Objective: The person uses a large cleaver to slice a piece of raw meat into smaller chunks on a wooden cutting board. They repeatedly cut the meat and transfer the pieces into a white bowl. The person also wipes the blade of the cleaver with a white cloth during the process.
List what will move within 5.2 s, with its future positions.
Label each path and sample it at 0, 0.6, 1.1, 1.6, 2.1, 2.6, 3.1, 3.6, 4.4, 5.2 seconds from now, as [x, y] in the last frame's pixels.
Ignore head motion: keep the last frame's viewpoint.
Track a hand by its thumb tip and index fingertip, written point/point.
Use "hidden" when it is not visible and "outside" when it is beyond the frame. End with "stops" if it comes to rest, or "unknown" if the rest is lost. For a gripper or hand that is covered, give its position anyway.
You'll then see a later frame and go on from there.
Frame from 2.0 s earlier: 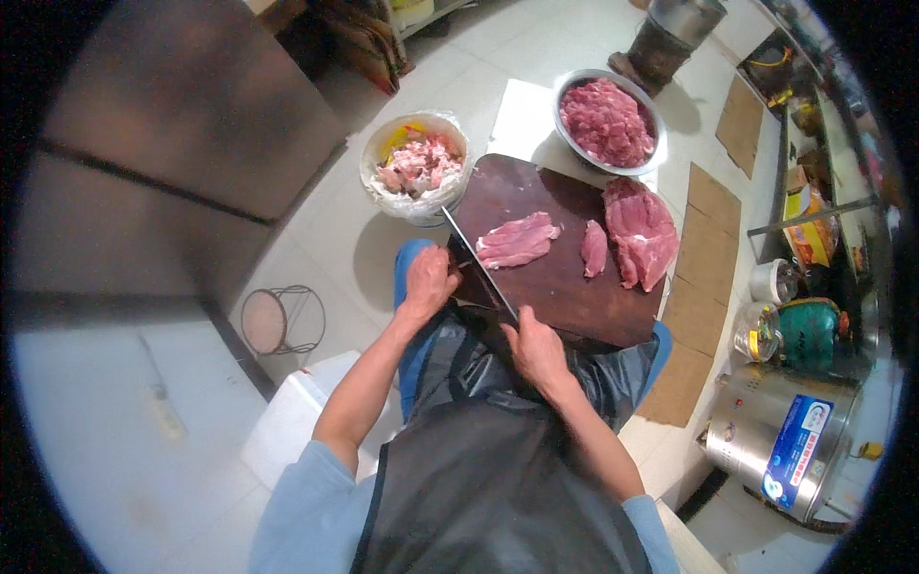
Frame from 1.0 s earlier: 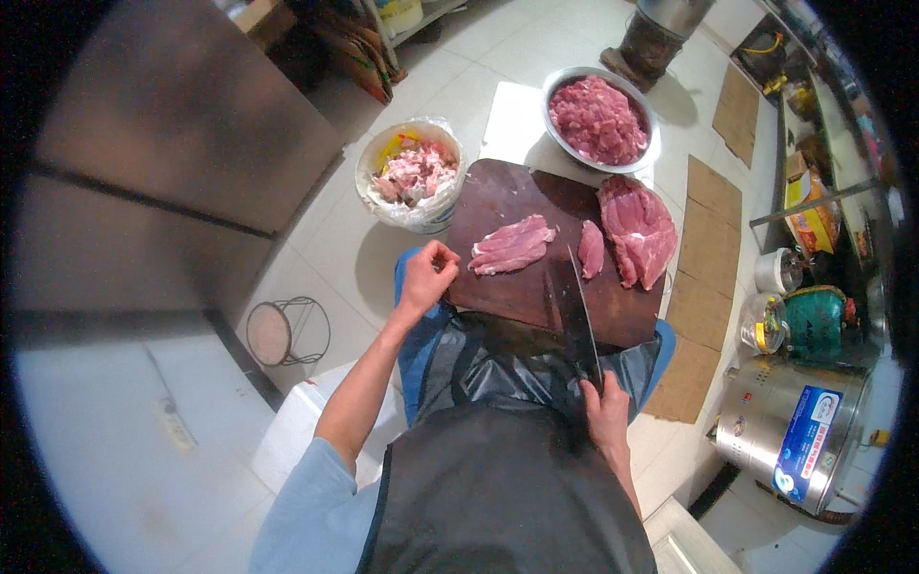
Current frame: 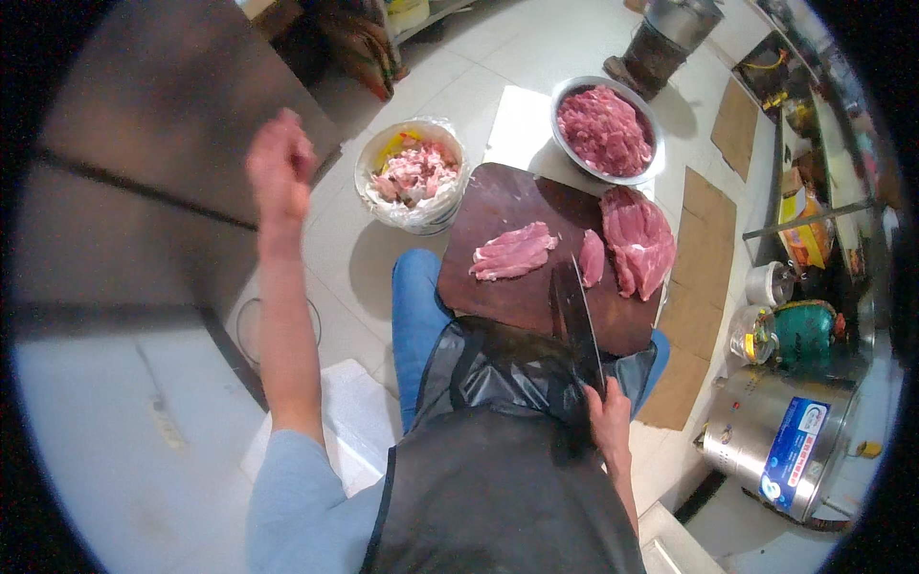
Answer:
large steel cleaver: [583, 327] [590, 327] [580, 319] [561, 290] [560, 258] [558, 284] [557, 277] [553, 280] [556, 290] [563, 291]
bunch of raw meat strips: [513, 253] [513, 253] [526, 243] [530, 244] [529, 241] [527, 242] [528, 243] [521, 243] [522, 247] [524, 250]
left hand: [287, 122]/[293, 125] [408, 196]/[403, 174] [534, 241]/[537, 231] [547, 247]/[545, 237] [537, 246]/[542, 234] [529, 249]/[546, 238] [535, 247]/[537, 234] [524, 252]/[540, 237] [526, 252]/[534, 239] [524, 255]/[529, 241]
right hand: [589, 386]/[599, 385] [585, 387]/[599, 389] [575, 377]/[590, 381] [561, 344]/[577, 344] [565, 315]/[581, 317] [563, 338]/[577, 340] [564, 329]/[578, 332] [557, 336]/[573, 338] [563, 346]/[579, 348] [566, 346]/[581, 348]

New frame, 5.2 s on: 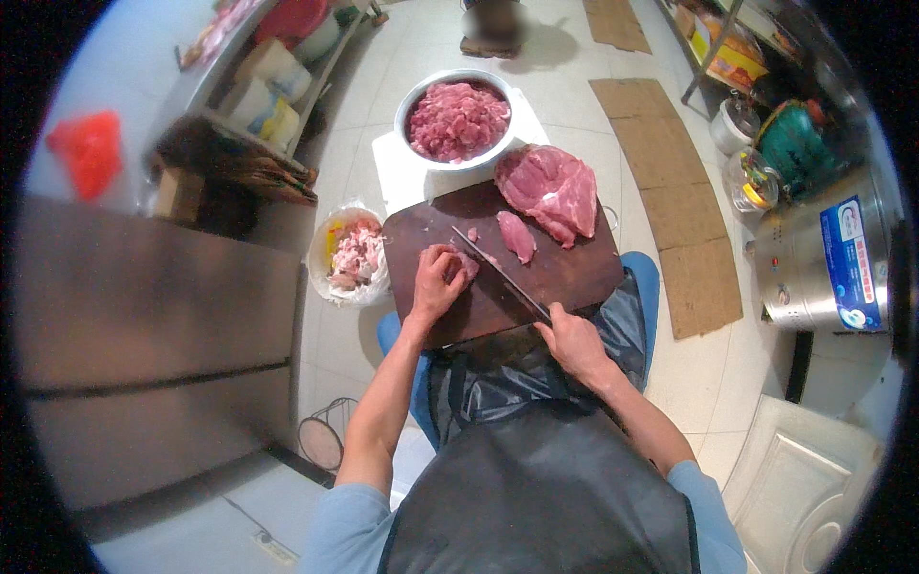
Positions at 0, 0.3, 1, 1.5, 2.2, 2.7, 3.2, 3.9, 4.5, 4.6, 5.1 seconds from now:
large steel cleaver: [505, 281] [496, 288] [501, 282] [451, 253] [488, 288] [466, 261] [485, 289] [517, 257] [488, 294] [486, 292] [494, 288]
right hand: [538, 326]/[555, 319] [531, 332]/[549, 324] [534, 327]/[552, 318] [487, 292]/[501, 283] [526, 331]/[544, 321] [501, 298]/[517, 291] [520, 331]/[538, 323] [538, 316]/[552, 308] [525, 338]/[542, 331] [523, 336]/[540, 329] [531, 325]/[547, 317]

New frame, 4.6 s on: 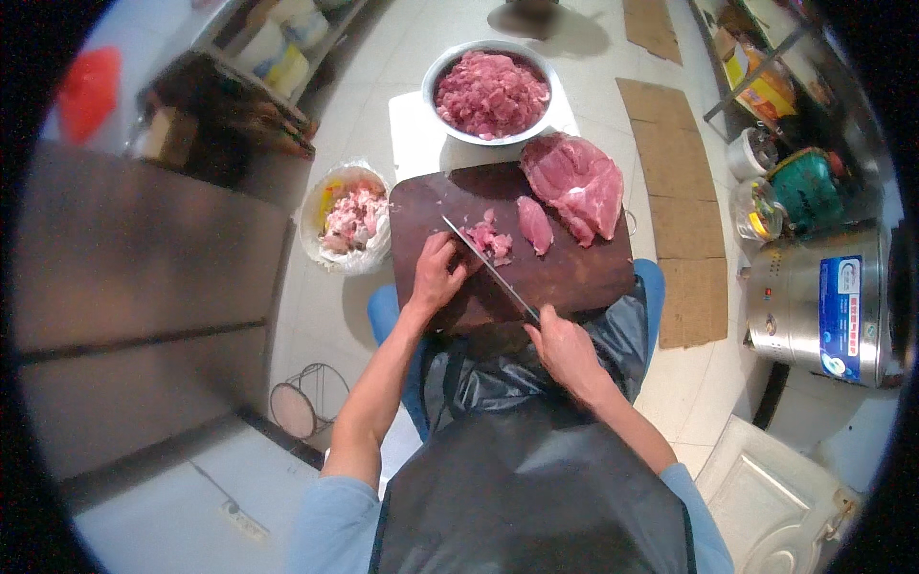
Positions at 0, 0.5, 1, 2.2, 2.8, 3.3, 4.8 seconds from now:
large steel cleaver: [495, 277] [503, 274] [494, 276] [495, 282] [488, 268] [489, 279] [452, 247]
right hand: [528, 329]/[546, 324] [536, 317]/[553, 311] [526, 326]/[545, 322] [528, 332]/[546, 325] [523, 313]/[540, 307] [525, 328]/[542, 321] [490, 297]/[506, 289]

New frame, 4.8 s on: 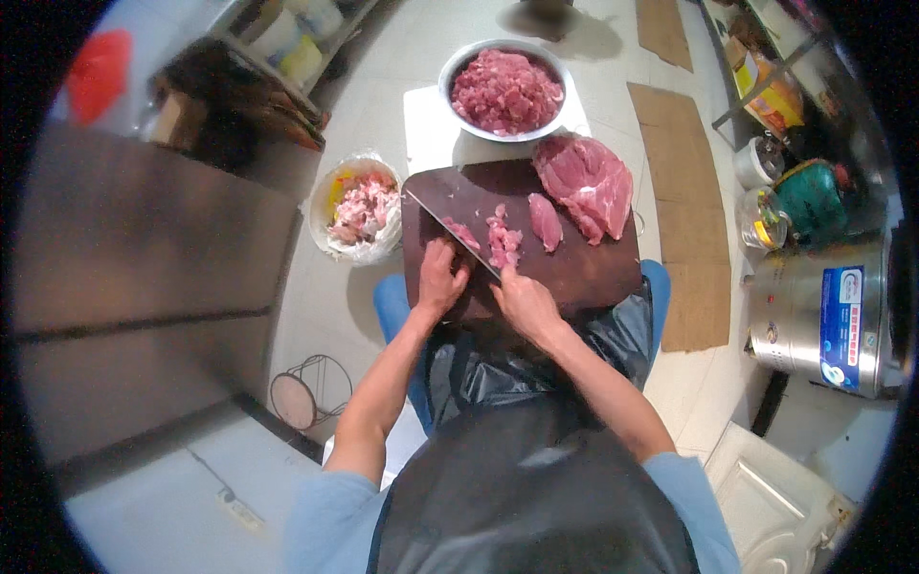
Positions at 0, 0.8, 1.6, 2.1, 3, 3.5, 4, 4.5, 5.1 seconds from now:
large steel cleaver: [461, 241] [494, 256] [507, 264] [492, 263] [495, 279] [496, 266] [503, 260] [501, 270] [493, 287]
left hand: [464, 262]/[463, 242] [444, 247]/[443, 239] [458, 257]/[452, 250] [457, 252]/[450, 246] [456, 259]/[459, 242] [455, 257]/[453, 249] [451, 257]/[449, 251] [463, 263]/[456, 248] [465, 273]/[461, 247]
right hand: [497, 292]/[513, 284] [525, 302]/[542, 297] [534, 309]/[552, 304] [526, 307]/[542, 299] [531, 326]/[547, 317] [528, 310]/[545, 303] [532, 306]/[549, 302] [530, 317]/[547, 309] [530, 339]/[546, 329]

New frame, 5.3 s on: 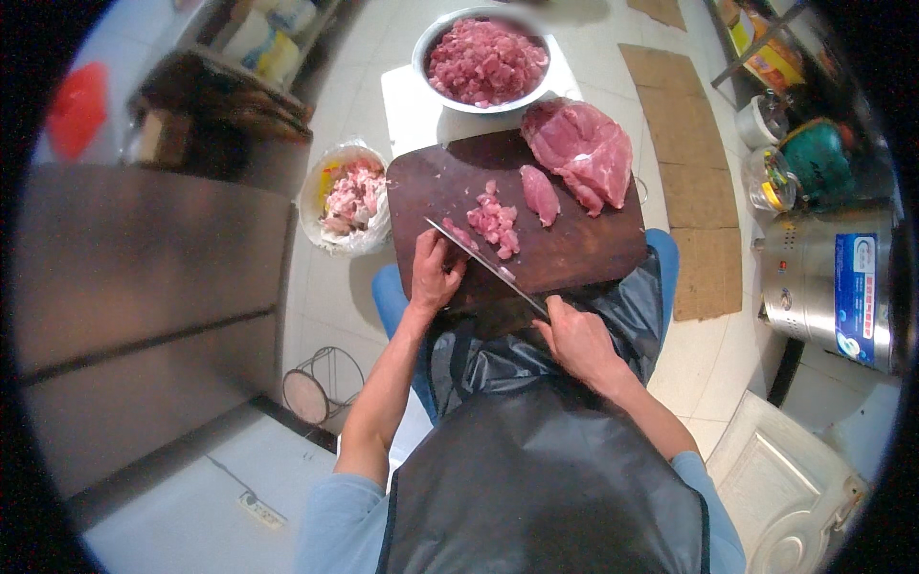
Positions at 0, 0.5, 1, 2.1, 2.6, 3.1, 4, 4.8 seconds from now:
large steel cleaver: [492, 271] [441, 229] [500, 248] [459, 208] [516, 248] [483, 223] [481, 240] [519, 264]
left hand: [461, 256]/[455, 230] [461, 253]/[454, 233] [452, 246]/[447, 235] [446, 207]/[442, 201] [441, 208]/[426, 186] [435, 214]/[433, 208] [437, 216]/[438, 207] [446, 192]/[442, 185]
right hand: [538, 324]/[554, 314] [482, 270]/[498, 259] [535, 293]/[554, 286] [494, 252]/[510, 241] [550, 298]/[568, 290] [519, 271]/[538, 264] [521, 285]/[538, 275] [555, 311]/[573, 304]

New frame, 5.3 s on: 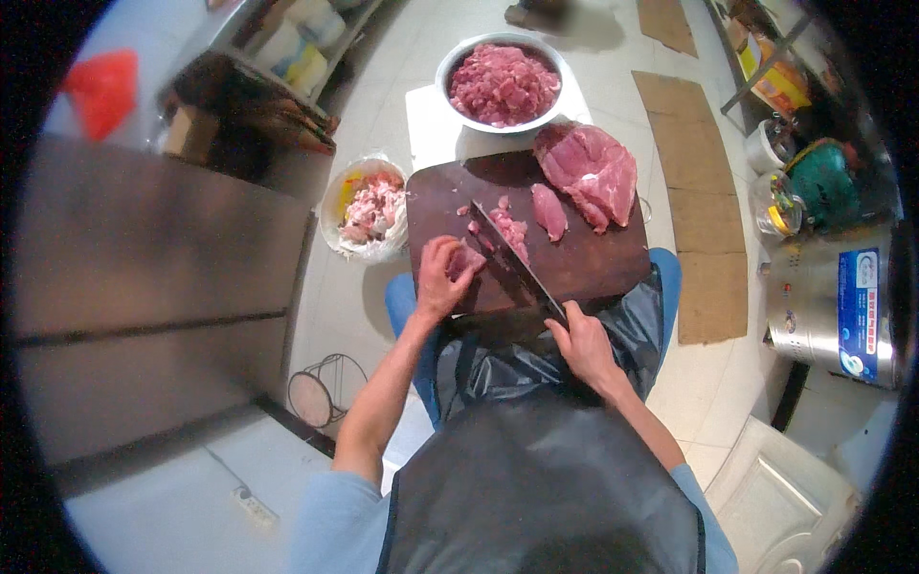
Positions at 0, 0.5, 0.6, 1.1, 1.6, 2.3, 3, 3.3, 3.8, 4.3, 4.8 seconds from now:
large steel cleaver: [521, 268] [497, 283] [499, 284] [461, 251] [505, 273] [456, 250] [493, 286] [461, 258] [503, 273] [493, 282] [495, 261]
right hand: [549, 322]/[565, 316] [538, 333]/[556, 322] [539, 335]/[557, 325] [500, 297]/[516, 287] [543, 322]/[560, 314] [497, 290]/[512, 281] [538, 332]/[553, 321] [502, 301]/[517, 289] [541, 317]/[558, 307] [533, 325]/[548, 313] [531, 301]/[546, 289]

